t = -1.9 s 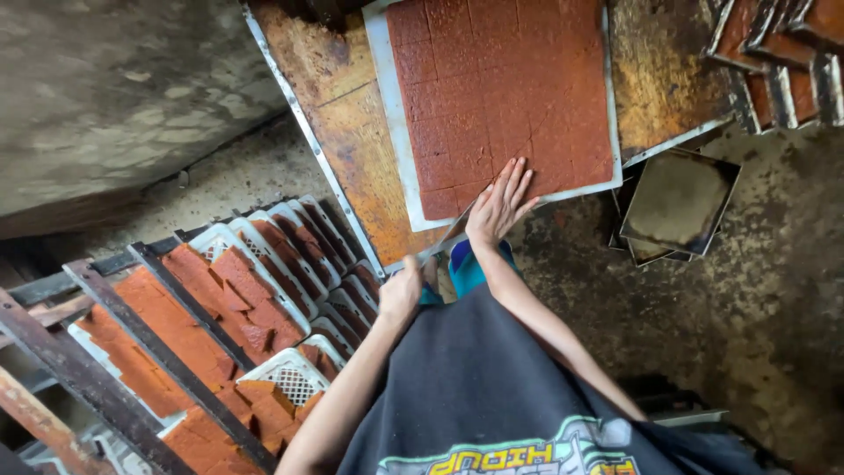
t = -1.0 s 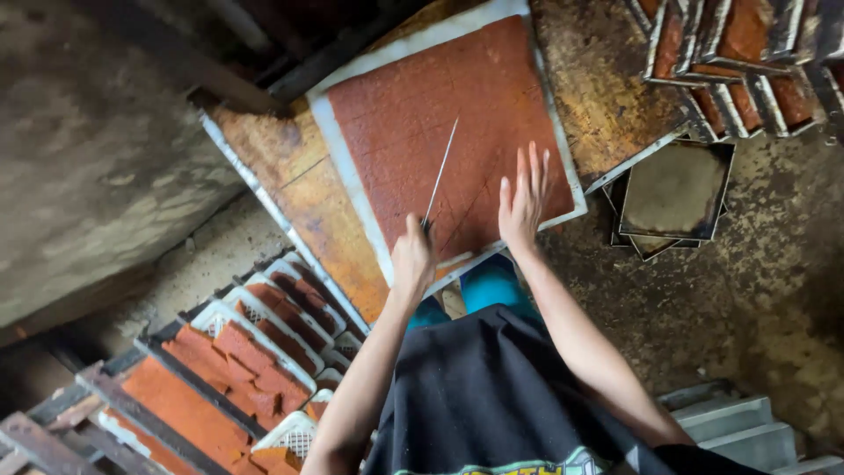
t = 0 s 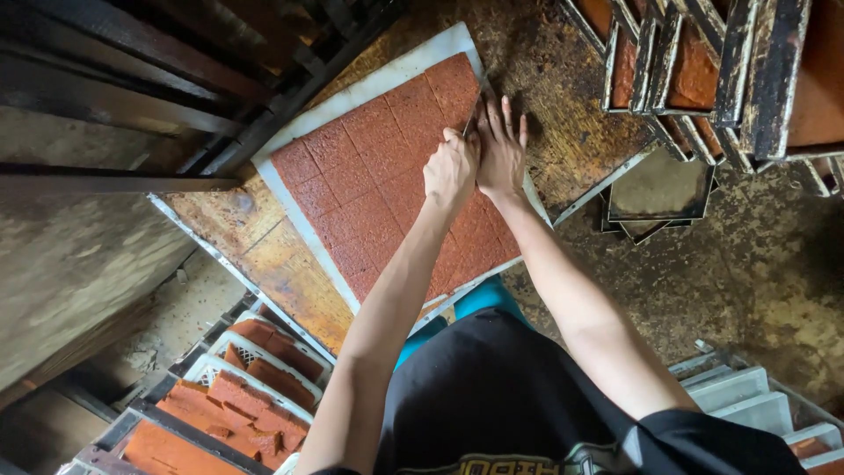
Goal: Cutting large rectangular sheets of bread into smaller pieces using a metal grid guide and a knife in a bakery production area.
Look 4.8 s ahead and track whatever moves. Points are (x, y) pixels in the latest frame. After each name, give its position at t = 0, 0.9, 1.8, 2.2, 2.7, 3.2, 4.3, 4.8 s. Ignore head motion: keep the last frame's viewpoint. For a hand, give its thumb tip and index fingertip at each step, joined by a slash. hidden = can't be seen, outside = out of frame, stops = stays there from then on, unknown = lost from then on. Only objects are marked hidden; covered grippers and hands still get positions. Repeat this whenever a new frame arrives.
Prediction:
long kitchen knife: (470, 121) (457, 148) (441, 185) (438, 201) (426, 231) (400, 278) (388, 299) (377, 327)
left hand: (473, 139)/(446, 137) (438, 178)/(431, 183) (422, 233)/(406, 221) (417, 249)/(402, 236) (406, 279)/(393, 268) (386, 311)/(380, 312) (373, 332)/(374, 334) (368, 365)/(359, 369)
right hand: (470, 133)/(477, 106) (454, 149)/(470, 116) (436, 207)/(448, 173) (429, 229)/(439, 199) (418, 254)/(427, 226) (403, 276)/(410, 248) (383, 317)/(385, 292) (379, 317)/(384, 291)

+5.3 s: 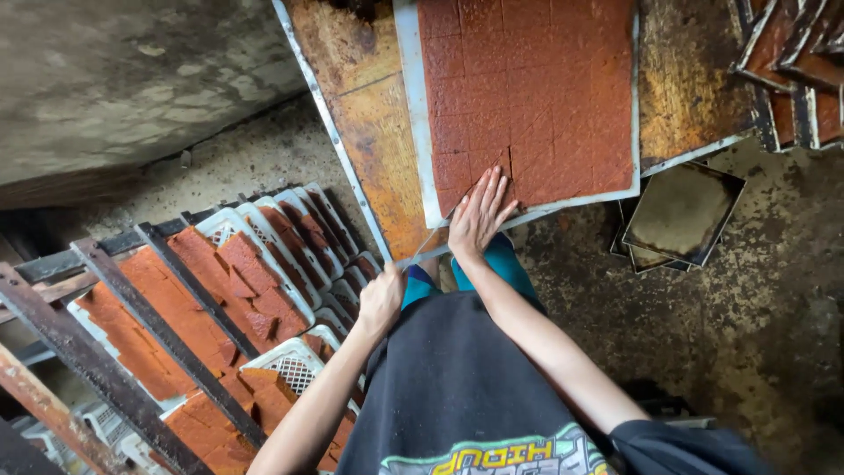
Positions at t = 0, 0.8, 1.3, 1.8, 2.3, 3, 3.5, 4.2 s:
long kitchen knife: (422, 247) (412, 195) (436, 123) (590, 17) outside (611, 10) (602, 16) (573, 59)
left hand: (404, 273)/(395, 276) (411, 230)/(397, 237) (438, 179)/(431, 179) (568, 62)/(546, 62) (600, 26)/(579, 29) (572, 48)/(557, 35) (565, 62)/(543, 51) (531, 104)/(521, 85)
right hand: (467, 195)/(488, 168) (432, 215)/(442, 181) (439, 214)/(463, 167) (601, 41)/(632, 11) (601, 19)/outside (607, 19)/outside (616, 14)/outside (573, 61)/(600, 25)

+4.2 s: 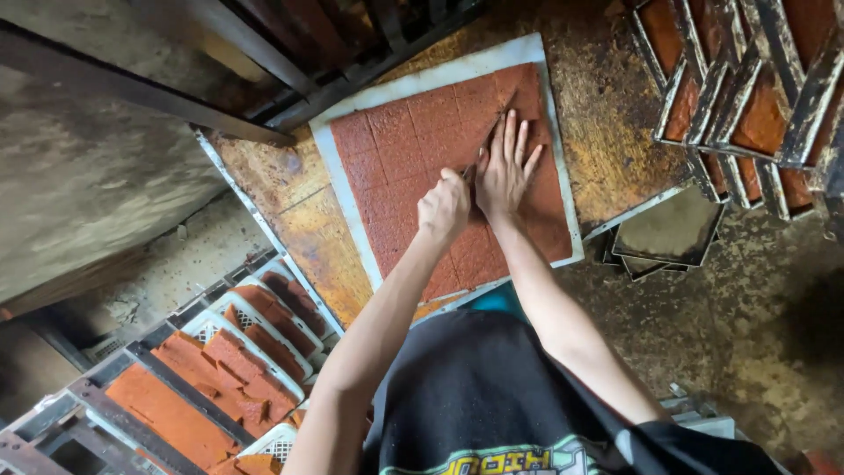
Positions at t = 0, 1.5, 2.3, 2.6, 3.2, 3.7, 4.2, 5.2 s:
long kitchen knife: (488, 139) (453, 190) (432, 214) (415, 238) (397, 258) (377, 281) (361, 311) (446, 127)
left hand: (455, 185)/(442, 169) (419, 229)/(412, 213) (406, 250)/(398, 234) (391, 272)/(385, 268) (372, 295)/(371, 296) (351, 330)/(347, 326) (341, 350)/(333, 353) (429, 174)/(415, 175)
right hand: (482, 148)/(500, 114) (439, 215)/(456, 185) (424, 235)/(438, 205) (419, 234)/(433, 204) (398, 260)/(410, 231) (395, 260)/(408, 232) (398, 258)/(410, 230) (438, 178)/(457, 146)

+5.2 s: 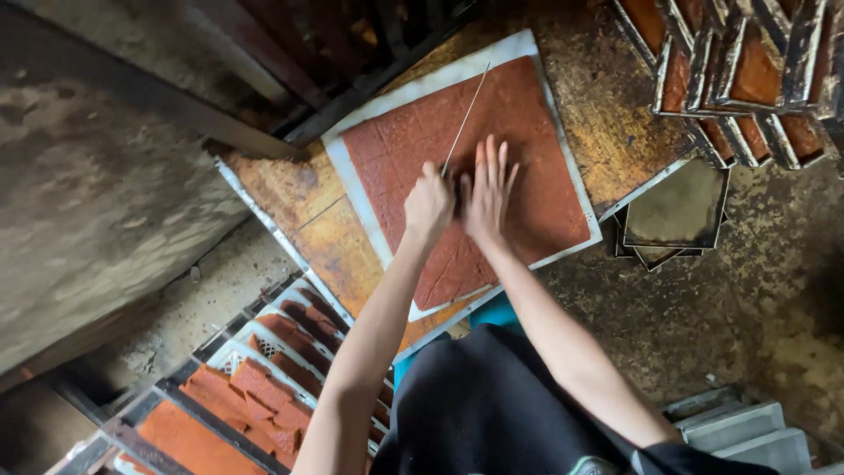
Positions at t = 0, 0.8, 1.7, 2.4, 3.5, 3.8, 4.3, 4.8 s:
long kitchen knife: (462, 128) (477, 98) (451, 153) (434, 198) (403, 251) (394, 276) (392, 279) (370, 218)
left hand: (450, 174)/(436, 178) (461, 134)/(439, 125) (428, 199)/(412, 187) (415, 239)/(405, 235) (389, 287)/(381, 288) (376, 314)/(369, 315) (372, 323)/(365, 325) (373, 259)/(363, 267)
right hand: (461, 176)/(477, 142) (481, 109)/(488, 76) (457, 153)/(472, 116) (445, 184)/(458, 149) (408, 247)/(420, 213) (408, 246)/(419, 213) (409, 244)/(421, 213) (385, 241)/(390, 196)

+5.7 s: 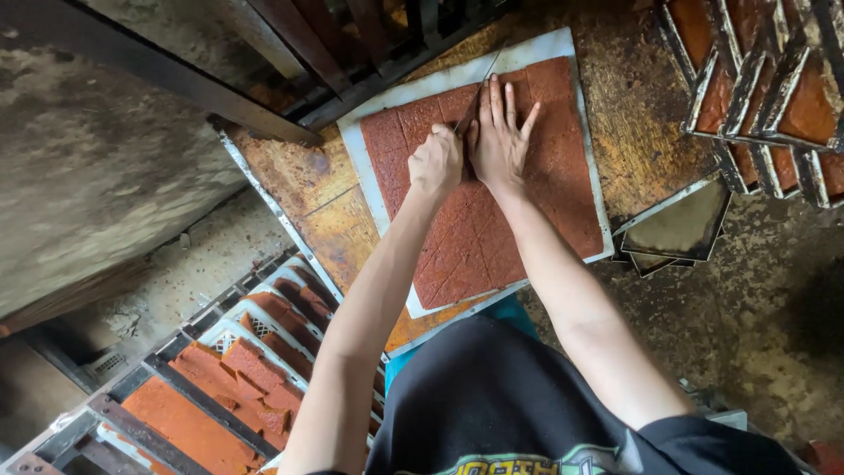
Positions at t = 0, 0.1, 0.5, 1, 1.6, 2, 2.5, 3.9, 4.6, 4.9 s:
long kitchen knife: (473, 100) (469, 111) (461, 130) (450, 147) (419, 196) (402, 214) (373, 262) (423, 121) (412, 147) (412, 150)
left hand: (448, 141)/(432, 125) (445, 152)/(426, 136) (430, 173)/(415, 157) (417, 190)/(404, 175) (402, 232)/(386, 230) (384, 255)/(371, 257) (359, 307)/(345, 304) (416, 152)/(396, 158) (397, 185)/(371, 178) (400, 188)/(374, 185)
right hand: (474, 119)/(486, 82) (473, 120)/(485, 83) (453, 150)/(471, 112) (448, 160)/(464, 123) (419, 202)/(435, 166) (407, 219)/(423, 185) (408, 219)/(422, 186) (417, 148)/(427, 110) (421, 152)/(429, 113) (400, 179)/(416, 138)

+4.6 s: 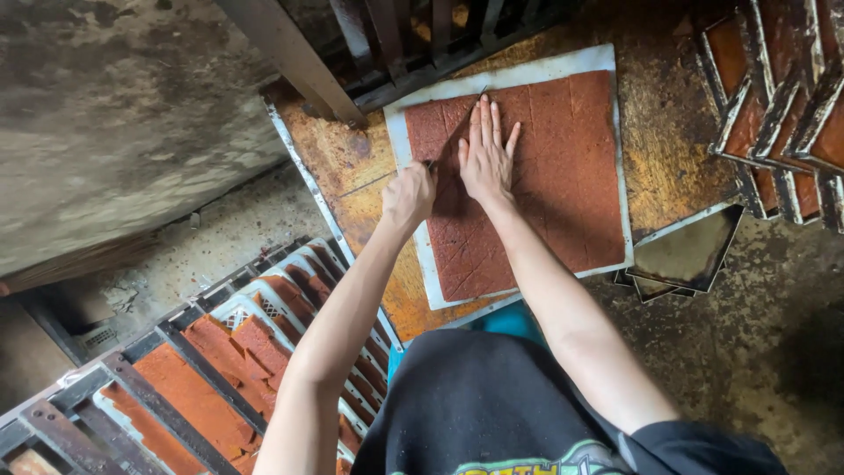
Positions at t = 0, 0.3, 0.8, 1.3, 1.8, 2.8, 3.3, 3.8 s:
long kitchen knife: (452, 136) (449, 140) (425, 171) (391, 215) (386, 220) (422, 127) (416, 134) (377, 198)
left hand: (433, 171)/(408, 162) (433, 176)/(408, 171) (406, 214)/(384, 210) (371, 253)/(356, 251) (371, 259)/(356, 265) (415, 151)/(394, 160) (403, 169)/(381, 171) (365, 236)/(348, 245)
right hand: (461, 141)/(475, 103) (438, 165)/(459, 126) (437, 163)/(457, 126) (436, 165)/(456, 127) (434, 164)/(461, 127) (420, 150)/(433, 112) (420, 150)/(435, 111) (415, 148)/(431, 105)

